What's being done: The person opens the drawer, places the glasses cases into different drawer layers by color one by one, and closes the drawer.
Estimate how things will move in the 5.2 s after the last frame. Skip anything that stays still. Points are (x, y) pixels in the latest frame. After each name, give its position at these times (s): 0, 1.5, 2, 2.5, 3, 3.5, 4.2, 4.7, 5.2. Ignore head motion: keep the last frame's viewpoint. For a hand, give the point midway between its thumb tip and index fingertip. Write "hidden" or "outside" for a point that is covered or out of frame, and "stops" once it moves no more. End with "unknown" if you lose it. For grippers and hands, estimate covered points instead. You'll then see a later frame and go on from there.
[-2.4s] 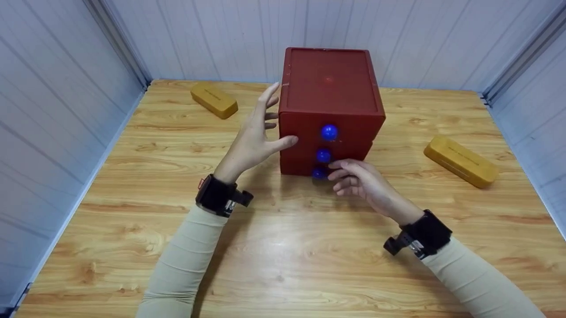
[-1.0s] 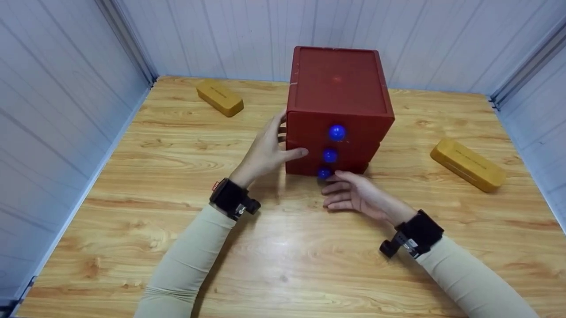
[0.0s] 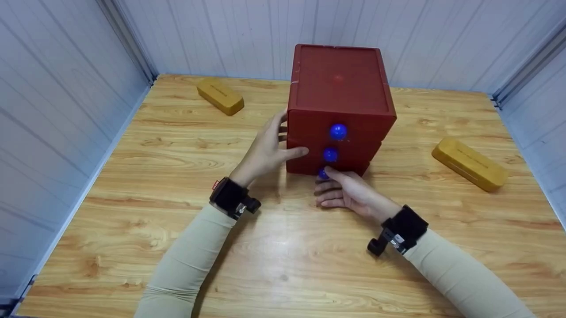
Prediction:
red drawer with blue knob: (327, 168) (328, 176) (327, 180) (327, 183) (327, 187) (327, 190) (329, 195) stops
right hand: (318, 174) (318, 192) (317, 201) (317, 208) (317, 215) (317, 222) (318, 232) (317, 234) (339, 251)

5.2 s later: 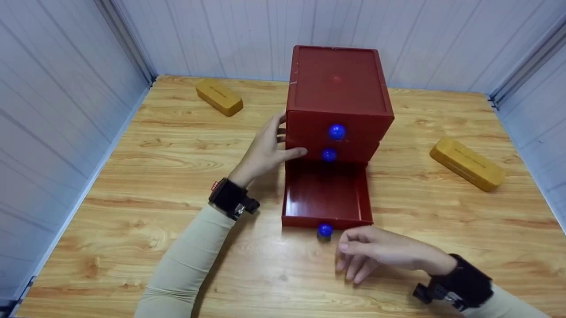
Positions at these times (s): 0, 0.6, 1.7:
right hand: (337, 251) (397, 193) (457, 158)

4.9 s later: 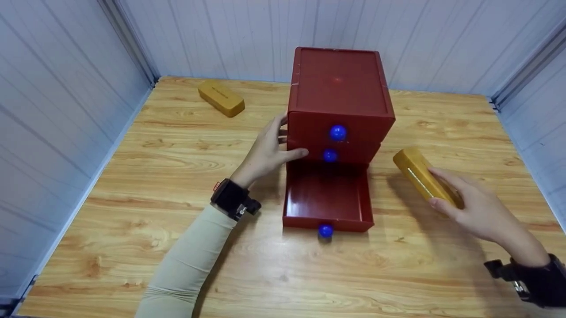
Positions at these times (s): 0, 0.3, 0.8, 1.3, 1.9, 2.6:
yellow glasses case: (427, 180) (415, 187) (390, 198) (362, 194) (350, 188) (344, 184)
right hand: (427, 183) (415, 191) (388, 200) (360, 197) (346, 186) (340, 184)

